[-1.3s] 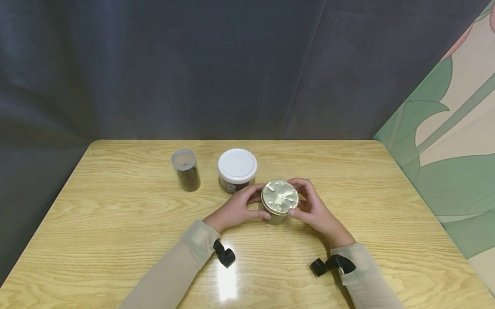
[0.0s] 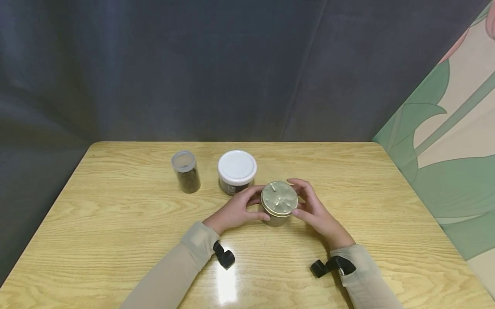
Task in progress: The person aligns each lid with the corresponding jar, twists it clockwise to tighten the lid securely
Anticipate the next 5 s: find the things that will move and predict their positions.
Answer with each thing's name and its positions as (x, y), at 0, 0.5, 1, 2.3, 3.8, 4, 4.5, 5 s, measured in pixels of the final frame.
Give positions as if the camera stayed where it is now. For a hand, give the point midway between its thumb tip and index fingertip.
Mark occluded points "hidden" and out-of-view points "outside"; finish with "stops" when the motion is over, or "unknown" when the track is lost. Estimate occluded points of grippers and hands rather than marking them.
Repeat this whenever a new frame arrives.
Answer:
gold metal lid: (279, 197) (279, 198) (279, 197) (280, 197) (279, 197) (279, 196) (282, 190) (285, 182)
short clear jar with dark contents: (276, 217) (276, 218) (276, 217) (277, 218) (276, 218) (276, 217) (279, 211) (281, 202)
left hand: (275, 202) (275, 202) (275, 202) (275, 203) (275, 203) (275, 202) (277, 196) (277, 189)

